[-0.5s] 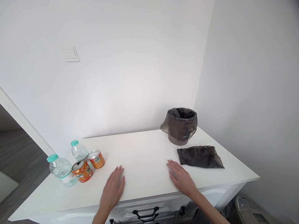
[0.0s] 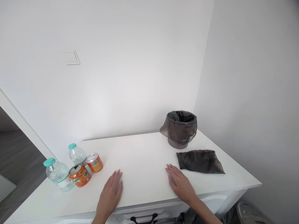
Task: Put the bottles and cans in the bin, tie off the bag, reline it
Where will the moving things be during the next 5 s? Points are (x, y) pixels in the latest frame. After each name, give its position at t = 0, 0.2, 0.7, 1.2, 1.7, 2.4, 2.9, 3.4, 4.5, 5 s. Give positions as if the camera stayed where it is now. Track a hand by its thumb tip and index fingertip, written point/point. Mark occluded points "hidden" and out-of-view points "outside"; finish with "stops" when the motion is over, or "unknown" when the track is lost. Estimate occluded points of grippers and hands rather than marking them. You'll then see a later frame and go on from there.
purple waste bin: (179, 133) (179, 133) (179, 133) (178, 134) (152, 154) stops
translucent black bin liner: (180, 126) (180, 126) (180, 126) (177, 127) (151, 146) stops
clear bottle with teal cap: (78, 156) (78, 156) (78, 156) (78, 156) (78, 156) (78, 156) (78, 156) (78, 156) (144, 141) (145, 149)
slim orange soda can: (95, 163) (95, 163) (95, 163) (95, 163) (95, 163) (96, 165) (97, 167) (90, 169) stops
left hand: (122, 183)/(122, 173) (122, 183)/(122, 173) (121, 184)/(122, 174) (120, 186)/(122, 176) (120, 187)/(122, 177) (97, 167)/(100, 158) (97, 166)/(105, 159) (78, 149)/(73, 142) (145, 137)/(147, 133) (135, 141)/(139, 138)
right hand: (170, 177)/(165, 168) (170, 178)/(165, 169) (180, 135)/(178, 126) (179, 126)/(178, 124) (159, 149)/(157, 148) (171, 174)/(173, 178) (173, 171)/(173, 175) stops

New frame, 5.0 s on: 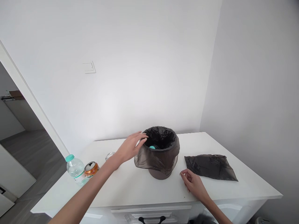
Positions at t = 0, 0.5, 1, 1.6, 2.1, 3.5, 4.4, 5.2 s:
clear bottle with teal cap: (77, 170) (77, 170) (110, 154) (156, 133) (165, 147) hidden hidden hidden
slim orange soda can: (110, 157) (110, 157) (110, 157) (110, 157) (110, 157) (143, 131) (163, 144) (163, 144)
opened orange soda can: (92, 170) (92, 170) (92, 170) (92, 170) (92, 170) (92, 170) (95, 173) (125, 126)
left hand: (145, 140)/(148, 139) (82, 150)/(74, 147) unknown

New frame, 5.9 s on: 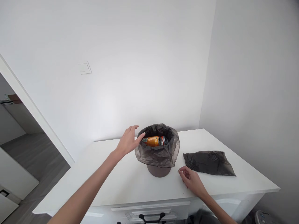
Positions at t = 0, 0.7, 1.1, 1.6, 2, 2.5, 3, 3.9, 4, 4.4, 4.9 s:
translucent black bin liner: (158, 147) (154, 151) (154, 151) (155, 151) (154, 148) (155, 150) (159, 153) (156, 143) stops
left hand: (144, 134)/(140, 127) (140, 147)/(130, 158) (134, 141)/(139, 151) (139, 144)/(141, 154) (141, 145)/(139, 158) (141, 140)/(135, 148) (134, 145)/(132, 154) (131, 126)/(124, 130) (130, 124)/(120, 129) (112, 127)/(103, 126) (136, 136)/(133, 129)
right hand: (178, 170)/(180, 175) (169, 143)/(169, 146) (168, 140)/(169, 148) (168, 142)/(167, 147) (166, 143)/(168, 147) (176, 145)/(184, 148) (184, 141)/(184, 148) (178, 122)/(182, 114) (180, 121)/(183, 113) (194, 125)/(196, 117) (173, 134)/(179, 126)

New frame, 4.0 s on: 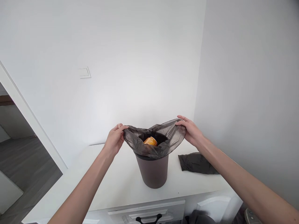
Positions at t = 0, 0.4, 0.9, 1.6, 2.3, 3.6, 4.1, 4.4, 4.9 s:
translucent black bin liner: (155, 143) (153, 144) (153, 144) (154, 146) (155, 151) (149, 146) (151, 148) (154, 149) (153, 153)
left hand: (131, 127)/(121, 131) (115, 129)/(107, 128) (136, 138)/(133, 131) (139, 141)/(136, 140) (118, 165)/(114, 154) (147, 129)/(141, 143) (160, 152)/(148, 133) (153, 150)/(146, 141) (148, 145)/(149, 152)
right hand: (175, 124)/(178, 117) (187, 127)/(189, 120) (169, 136)/(174, 129) (176, 130)/(188, 130) (191, 159)/(195, 156) (144, 152)/(145, 145) unknown

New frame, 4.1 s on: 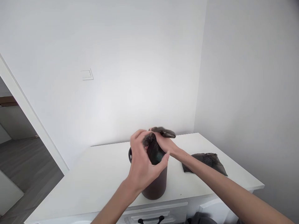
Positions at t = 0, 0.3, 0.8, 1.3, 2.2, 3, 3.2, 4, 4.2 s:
translucent black bin liner: (155, 147) (157, 149) (157, 153) (154, 154) (157, 152) (156, 152) (152, 154) (151, 160) (149, 157)
left hand: (163, 152)/(152, 133) (156, 150)/(149, 141) (151, 145)/(153, 152) (148, 142)/(150, 145) (156, 146)/(154, 151) (158, 149)/(153, 152) (147, 135)/(148, 136) (141, 137)/(141, 145) (145, 136)/(148, 143)

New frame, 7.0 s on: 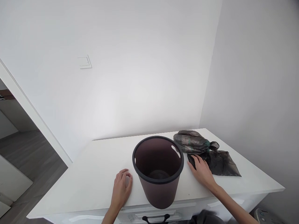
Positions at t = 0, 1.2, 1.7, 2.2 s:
right hand: (190, 162)/(191, 156) (189, 177)/(187, 181) (190, 176)/(187, 180) (192, 175)/(188, 177)

